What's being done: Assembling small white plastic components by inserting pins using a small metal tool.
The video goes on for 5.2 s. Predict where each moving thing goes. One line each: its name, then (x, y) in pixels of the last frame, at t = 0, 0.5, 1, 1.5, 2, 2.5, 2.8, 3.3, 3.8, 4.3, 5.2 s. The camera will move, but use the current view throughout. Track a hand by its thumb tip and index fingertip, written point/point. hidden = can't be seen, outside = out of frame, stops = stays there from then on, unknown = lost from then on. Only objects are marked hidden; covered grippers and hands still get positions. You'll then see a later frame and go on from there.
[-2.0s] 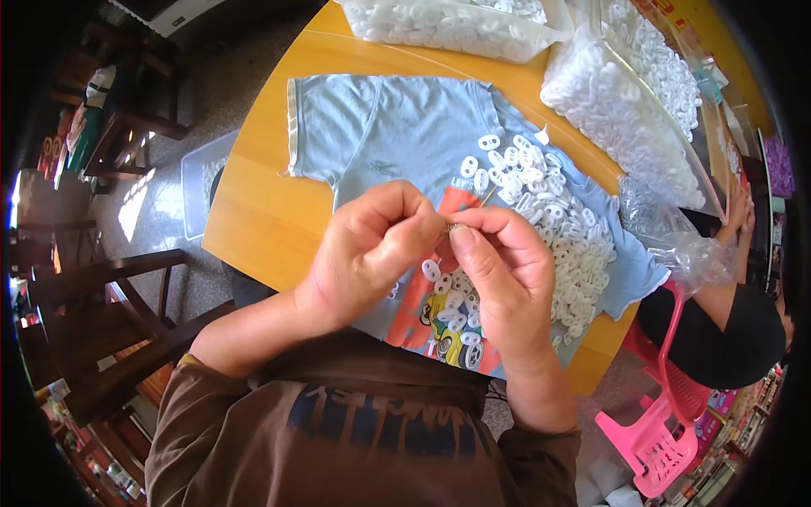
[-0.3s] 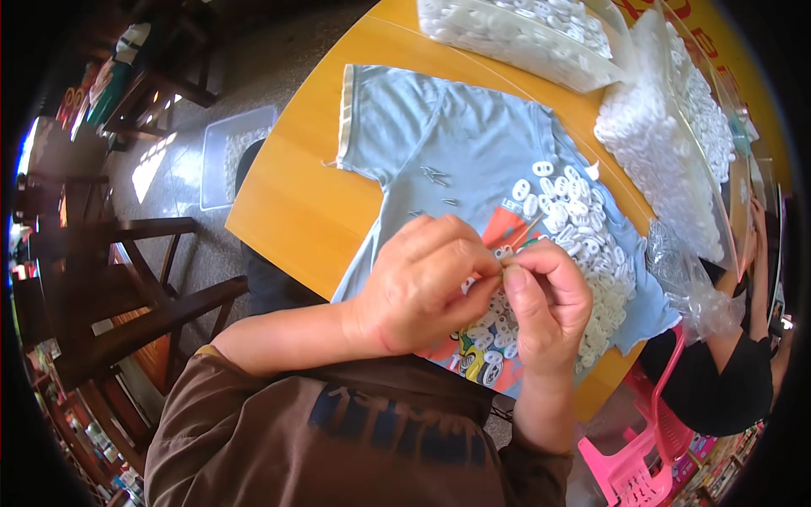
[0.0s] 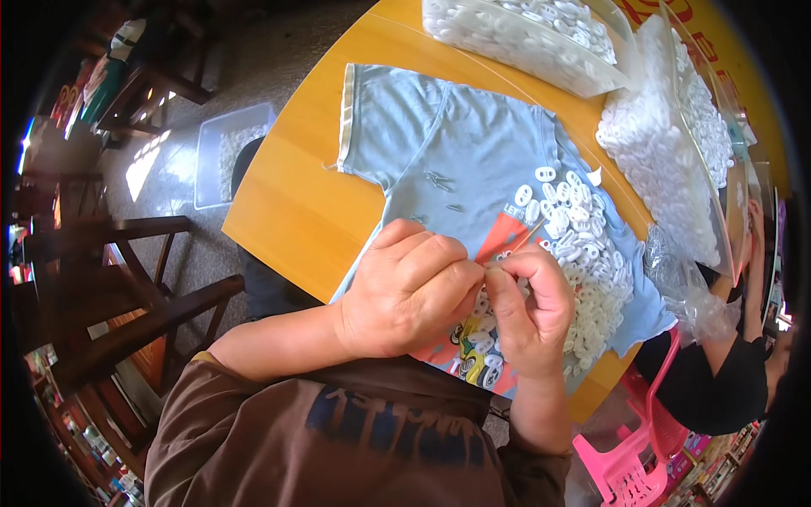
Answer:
small metal spring: (488, 265) (493, 275) (489, 278) hidden hidden hidden hidden (481, 272) (479, 269) (484, 269) (513, 271)
left hand: (463, 281)/(471, 273) (477, 280)/(473, 287) (475, 290)/(470, 289) (451, 270)/(455, 271) (389, 208)/(406, 196) (382, 260)/(397, 246) (395, 251)/(405, 241) (454, 273)/(475, 263) (452, 272)/(476, 256) (448, 261)/(476, 252) (414, 310)/(430, 298)
right hand: (491, 270)/(499, 276) (500, 281)/(504, 274) (504, 279)/(495, 282) (482, 278)/(483, 274) (529, 258)/(532, 258) (476, 266)/(489, 261) (475, 270)/(489, 265) (485, 285)/(483, 275) (488, 282)/(492, 276) (489, 279)/(491, 276) (512, 283)/(514, 276)

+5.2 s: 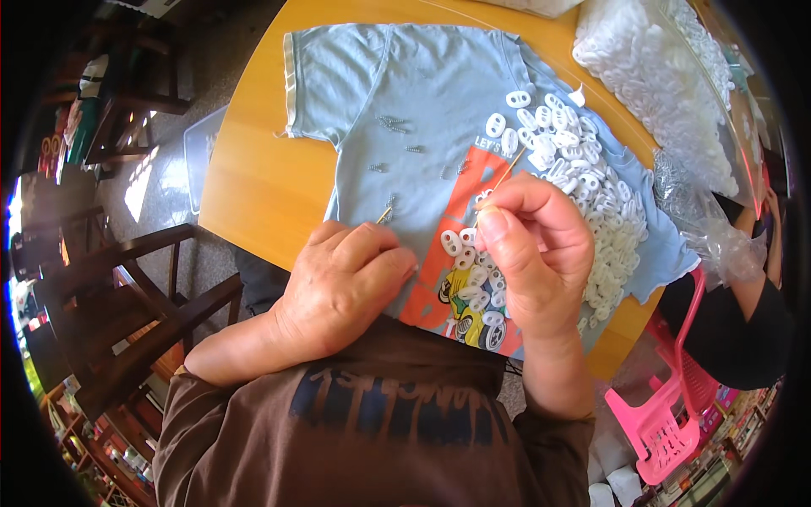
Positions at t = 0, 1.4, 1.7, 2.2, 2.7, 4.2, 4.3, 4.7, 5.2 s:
small metal spring: (484, 208) hidden hidden (465, 212) (456, 222) (396, 201) (405, 202) (462, 237) (479, 246)
flat white plastic insert: hidden (442, 222) (448, 224) (459, 212) (443, 218) (378, 197) (386, 196) (448, 236) (462, 244)
white oval two-hole plastic shell: (495, 124) (495, 124) (495, 124) (495, 124) (495, 124) (498, 133) (503, 135) (515, 233) (519, 224)
left hand: (395, 271)/(407, 255) (427, 238)/(430, 220) (437, 237)/(435, 226) (439, 228)/(442, 213) (428, 236)/(438, 210) (363, 200)/(369, 185) (369, 197)/(376, 184) (426, 225)/(429, 222) (444, 237)/(445, 225)
right hand: (486, 222)/(487, 213) (461, 234)/(470, 228) (462, 238)/(468, 233) (468, 224)/(478, 208) (458, 234)/(465, 218) (503, 138)/(510, 126) (507, 141)/(522, 138) (550, 235)/(517, 206) (524, 243)/(527, 207)

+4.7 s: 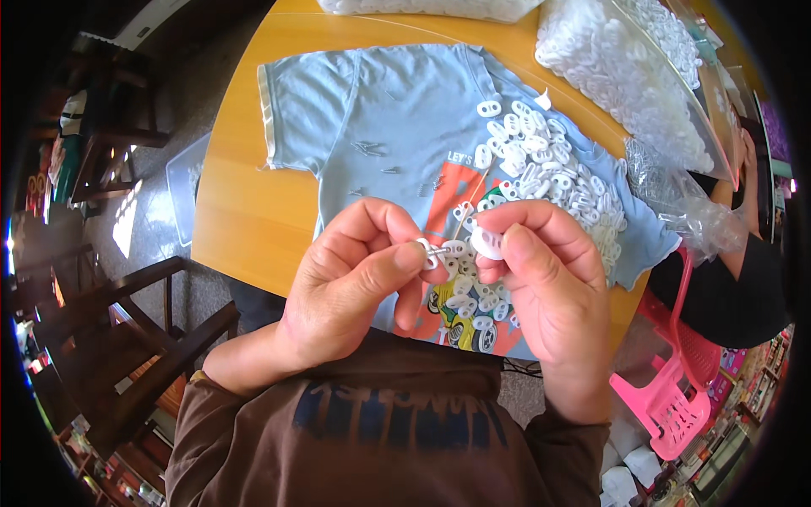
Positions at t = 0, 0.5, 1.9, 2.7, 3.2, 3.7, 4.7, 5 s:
small metal spring: (440, 251) (457, 258) (474, 246) hidden hidden hidden hidden hidden
flat white plastic insert: (426, 252) (440, 258) (461, 241) (471, 248) (470, 246) (472, 256) (473, 262) (468, 264)
white oval two-hole plastic shell: (487, 243) (492, 233) (486, 243) (483, 243) (482, 243) (484, 247) (484, 255) (476, 259)
left hand: (405, 244)/(408, 240) (423, 252)/(423, 242) (453, 252)/(449, 234) (454, 258)/(458, 238) (458, 263)/(461, 227) (456, 272)/(468, 223) (462, 280)/(473, 233) (456, 285)/(464, 241)
right hand: (520, 240)/(488, 217) (499, 249)/(498, 215) (504, 247)/(496, 223) (497, 246)/(488, 222) (493, 249)/(479, 210) (474, 273)/(478, 203) (487, 278)/(491, 235) (467, 289)/(478, 242)

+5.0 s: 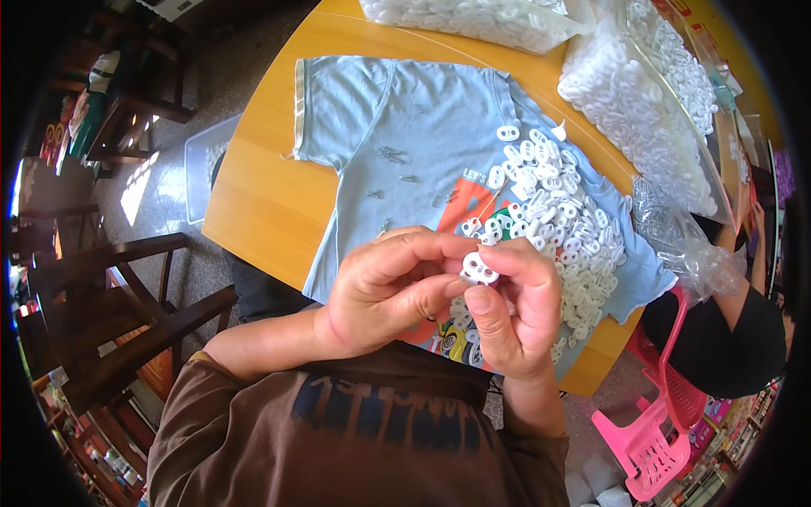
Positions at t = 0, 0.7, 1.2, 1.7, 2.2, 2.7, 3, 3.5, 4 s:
flat white plastic insert: (471, 273) (472, 297) hidden hidden hidden hidden hidden hidden hidden
white oval two-hole plastic shell: (480, 267) (480, 290) (480, 298) (481, 290) hidden hidden hidden hidden hidden
flat white plastic insert: (471, 227) (471, 227) (471, 227) (471, 227) (471, 227) (471, 227) (471, 227) (439, 249) (405, 270)
left hand: (457, 292)/(470, 251) (453, 313)/(475, 267) (459, 318)/(475, 284) (460, 299)/(482, 271) (190, 185)/(188, 172) (186, 132)/(188, 107) (432, 244)/(466, 228) (462, 233)/(483, 218) (394, 275)/(401, 258)
right hand: (467, 296)/(484, 253) (466, 318)/(486, 269) (474, 315)/(485, 282) (483, 335)/(504, 264) (520, 287)/(527, 244) (572, 261)/(570, 227) (581, 276)/(577, 239) (540, 278)/(554, 250) (515, 245)/(519, 227)

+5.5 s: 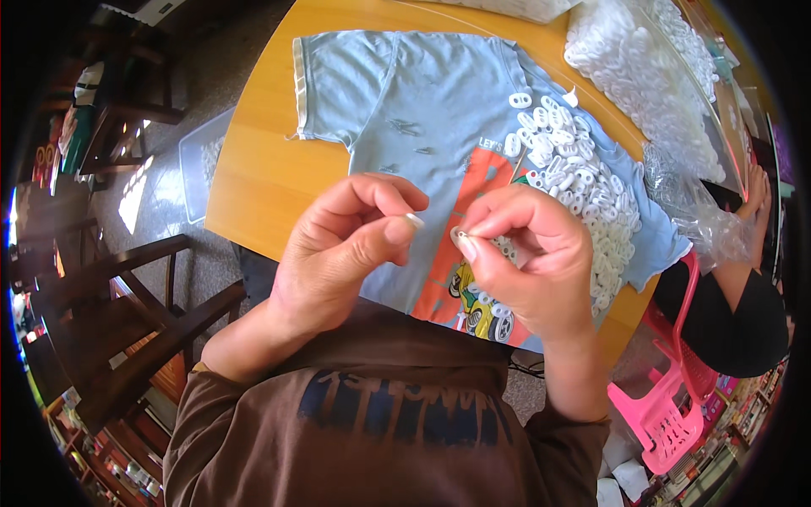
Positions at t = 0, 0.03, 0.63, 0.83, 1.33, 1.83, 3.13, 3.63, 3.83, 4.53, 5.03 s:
flat white plastic insert: (414, 221) (420, 226) (455, 238) (455, 238) (452, 245) (446, 252) (473, 242) (478, 228) (483, 240) (444, 226) (391, 198)
small metal spring: (461, 233) (465, 236) (460, 249) (460, 249) (459, 252) hidden hidden (481, 231) (488, 242) (453, 229) (402, 203)
left hand: (400, 222)/(398, 214) (407, 229)/(405, 220) (441, 239)/(450, 218) (442, 243)/(452, 223) (432, 256)/(440, 240) (434, 265)/(435, 248) (444, 251)/(444, 237) (457, 228)/(456, 217) (461, 237)/(459, 229) (428, 226)/(428, 215) (375, 203)/(377, 189)
right hand: (463, 236)/(480, 232) (466, 242)/(483, 236) (469, 258)/(483, 247) (467, 255)/(482, 248) (468, 255)/(481, 252) (465, 259)/(477, 255) (495, 256)/(506, 234) (656, 470)/(614, 485) (631, 497)/(591, 504) (665, 404)/(637, 392) (595, 151)/(603, 133)

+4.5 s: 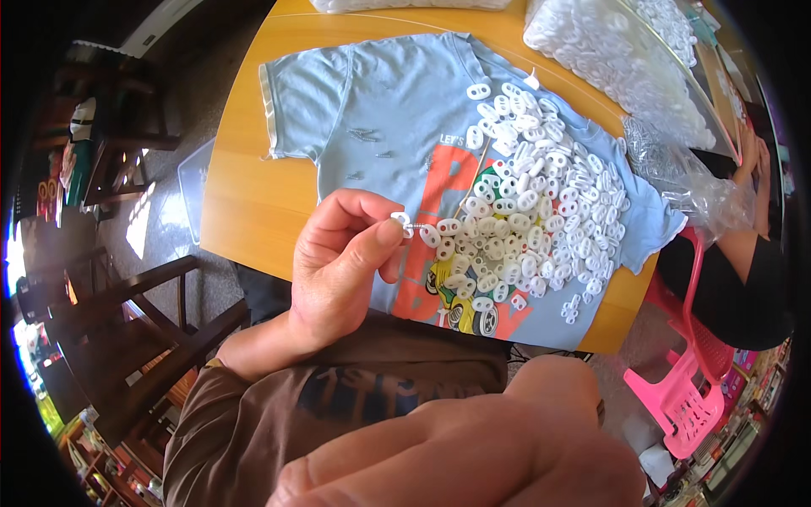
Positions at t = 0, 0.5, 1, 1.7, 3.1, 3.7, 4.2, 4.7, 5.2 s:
flat white plastic insert: (402, 224) (353, 205) (365, 210) (431, 233) (436, 231) (446, 238) (452, 252) (458, 271) hidden
small metal spring: (416, 227) (368, 206) (379, 210) (448, 235) hidden hidden hidden hidden hidden
white oval two-hole plastic shell: hidden hidden (516, 103) (478, 225) (462, 217) (458, 226) (463, 242) (468, 262) (458, 286)
left hand: (390, 226)/(390, 215) (342, 209)/(343, 196) (351, 214)/(351, 198) (411, 235)/(425, 212) (424, 240)/(425, 222) (429, 256)/(440, 203) (428, 269)/(441, 223) (433, 287)/(460, 237) (433, 301)/(454, 269)
right hand: (645, 401)/(609, 387) (562, 133)/(569, 113) (527, 111)/(529, 96) (496, 228)/(471, 194) (472, 230)/(470, 203) (475, 232)/(471, 208) (449, 271)/(463, 219) (457, 287)/(469, 236) (455, 302)/(460, 267)

